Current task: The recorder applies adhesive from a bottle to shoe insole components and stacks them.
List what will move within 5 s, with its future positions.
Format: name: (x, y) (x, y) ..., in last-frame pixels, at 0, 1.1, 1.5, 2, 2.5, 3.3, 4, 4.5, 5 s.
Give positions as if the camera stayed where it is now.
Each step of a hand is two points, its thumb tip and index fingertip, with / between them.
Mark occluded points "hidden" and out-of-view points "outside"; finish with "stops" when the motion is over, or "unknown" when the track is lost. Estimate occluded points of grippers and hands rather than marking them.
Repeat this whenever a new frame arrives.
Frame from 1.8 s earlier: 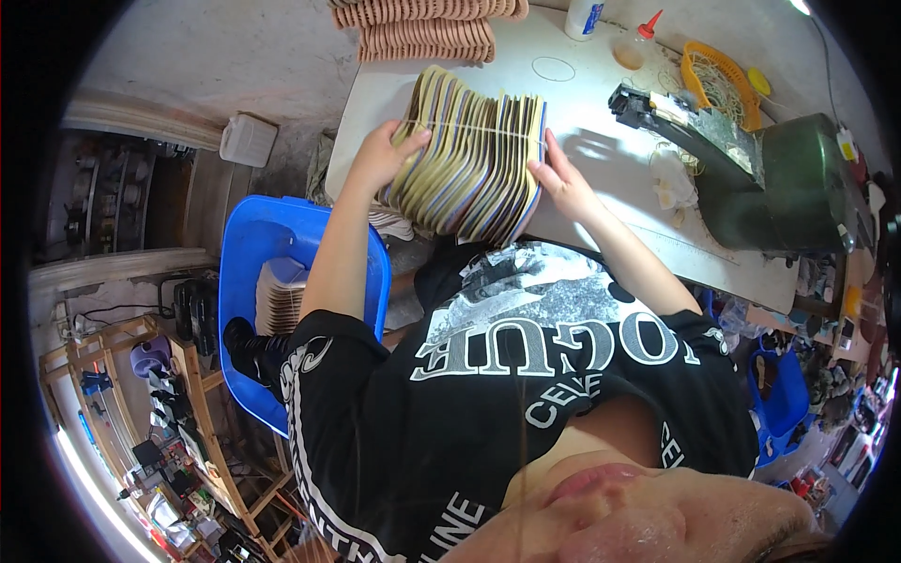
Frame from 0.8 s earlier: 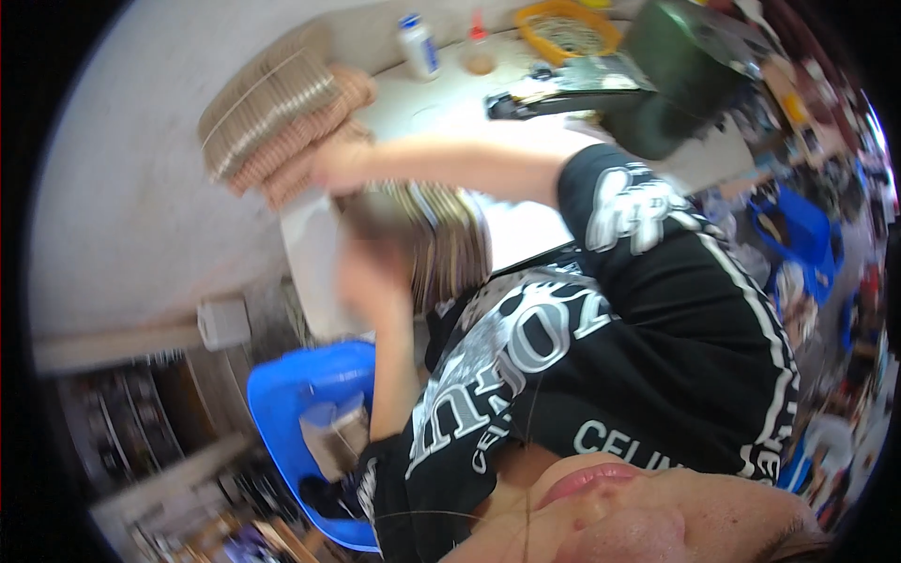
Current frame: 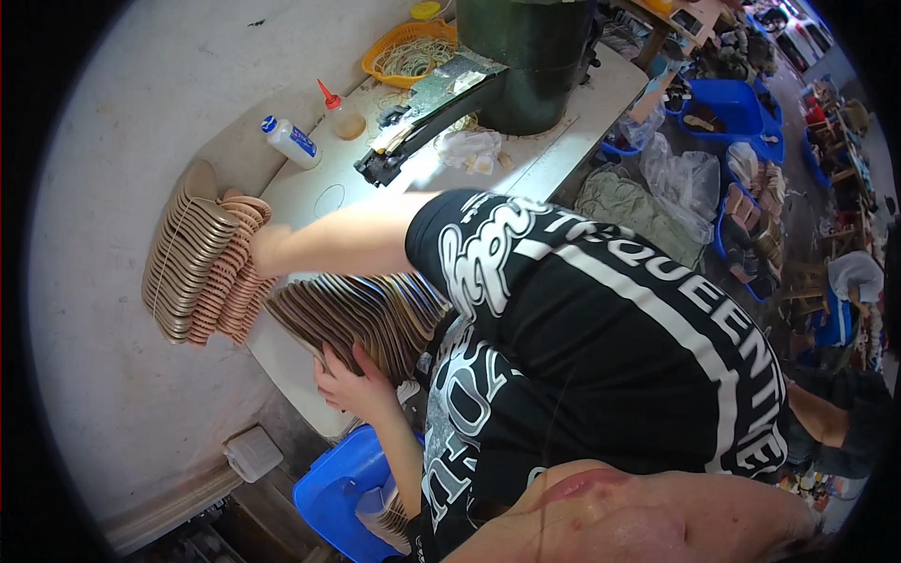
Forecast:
stack of yellow-edged insoles: (359, 321) (334, 341) (320, 351) (347, 370) stops
pink insole with yellow edging: hidden (385, 261) (374, 253) (336, 308) (321, 273) (357, 218) (339, 207) (324, 210) (327, 253)
left hand: (356, 347)/(323, 347) (400, 278)/(360, 259) (387, 297)/(355, 279) (312, 299)/(293, 284) (332, 266)/(317, 251) (336, 172)/(323, 179) (318, 153)/(296, 158) (333, 189)/(322, 195) (329, 196)/(321, 225)
right hand: (262, 270)/(268, 262) (409, 273)/(411, 242) (396, 283)/(395, 255) (377, 337)/(374, 335) (362, 294)/(380, 301) (392, 241)/(380, 244) (366, 224)/(358, 244) (353, 190)/(344, 222) (353, 178)/(351, 212)

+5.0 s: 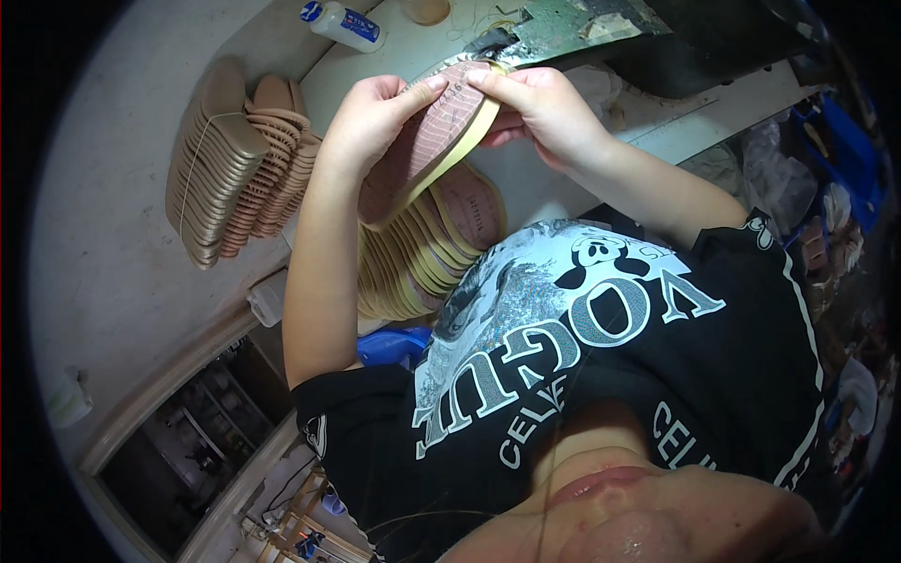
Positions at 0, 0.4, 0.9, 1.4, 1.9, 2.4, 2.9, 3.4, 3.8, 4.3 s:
pink insole with yellow edging: (429, 141) (501, 155) (493, 120) (464, 90) (448, 84) (436, 112) (432, 166) (510, 139) (480, 109) (534, 171)
pink insole with yellow edging: (469, 205) (469, 205) (469, 205) (469, 205) (469, 205) (469, 205) (469, 205) (469, 205) (469, 205) (447, 178)
left hand: (442, 82)/(424, 107) (464, 83)/(459, 135) (453, 89)/(439, 117) (413, 50)/(404, 81) (451, 70)/(436, 51) (453, 86)/(431, 101) (451, 80)/(441, 112) (453, 71)/(438, 117) (415, 39)/(411, 81) (433, 180)/(398, 169)
right hand: (478, 74)/(465, 105) (504, 157)/(496, 152) (522, 148)/(513, 151) (504, 132)/(483, 152) (475, 90)/(454, 118) (486, 77)/(458, 107) (480, 77)/(460, 106) (537, 164)/(524, 176) (510, 104)/(494, 127) (561, 194)/(571, 191)

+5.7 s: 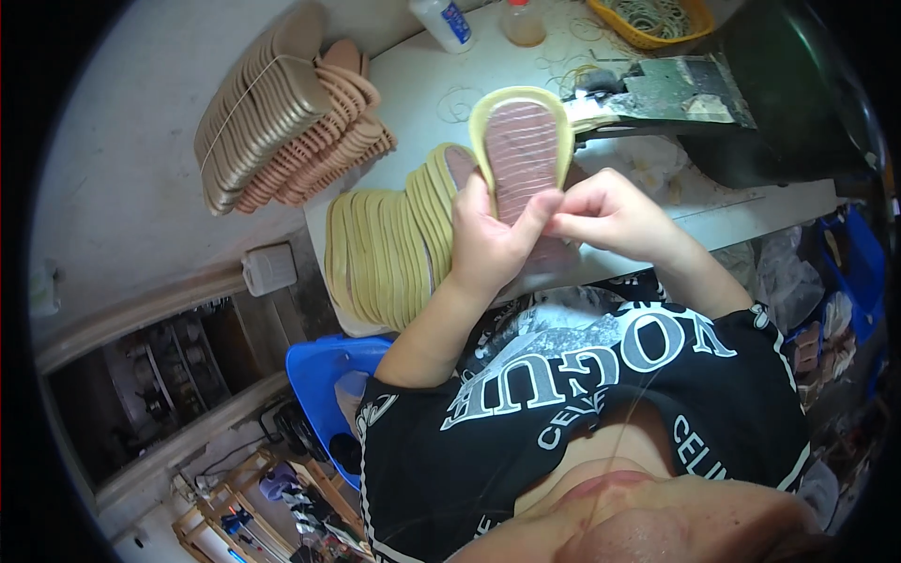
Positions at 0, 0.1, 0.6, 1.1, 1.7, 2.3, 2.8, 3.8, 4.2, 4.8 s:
pink insole with yellow edging: (525, 169) (517, 162) (564, 134) (559, 121) (553, 127) (527, 146) (579, 175) (579, 103) (583, 130) (570, 122)
left hand: (563, 195)/(535, 165) (563, 183)/(524, 151) (557, 79)/(539, 72) (543, 52)/(538, 66) (561, 109)/(549, 87) (558, 112)/(526, 122) (572, 124)/(537, 154) (561, 62)/(546, 20) (591, 117)/(564, 81) (574, 111)/(547, 113)
right hand: (550, 230)/(560, 245) (548, 220)/(554, 230) (598, 190)/(575, 177) (587, 194)/(567, 189) (592, 135)/(558, 151) (604, 115)/(575, 143) (586, 168)/(568, 163) (609, 152)/(583, 170) (631, 145)/(593, 165) (630, 121)/(591, 148)

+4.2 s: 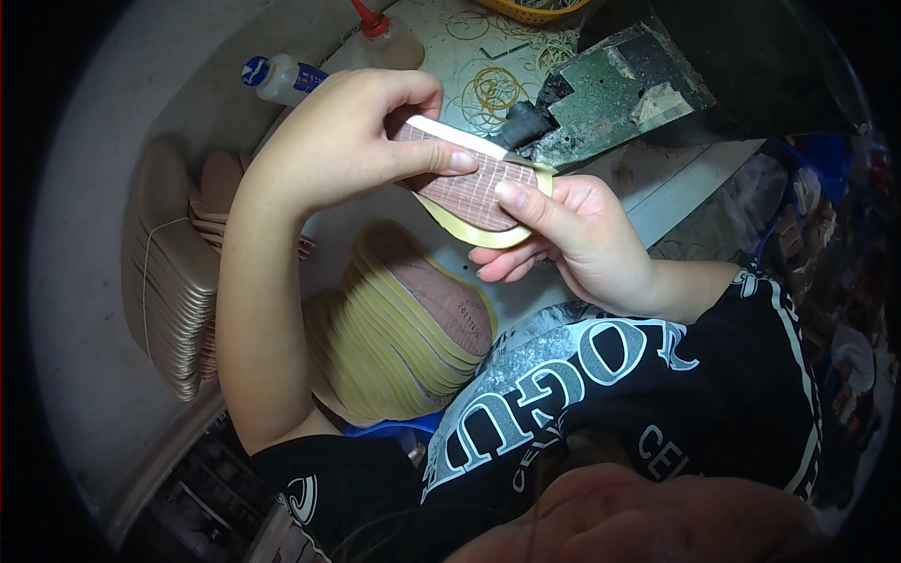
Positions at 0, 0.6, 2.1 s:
pink insole with yellow edging: (458, 176) (441, 180) (446, 233)
left hand: (457, 168)/(413, 136) (437, 165)/(411, 178) (395, 171)/(394, 217)
right hand: (509, 190)/(478, 222) (498, 162)/(470, 202) (506, 314)/(504, 305)

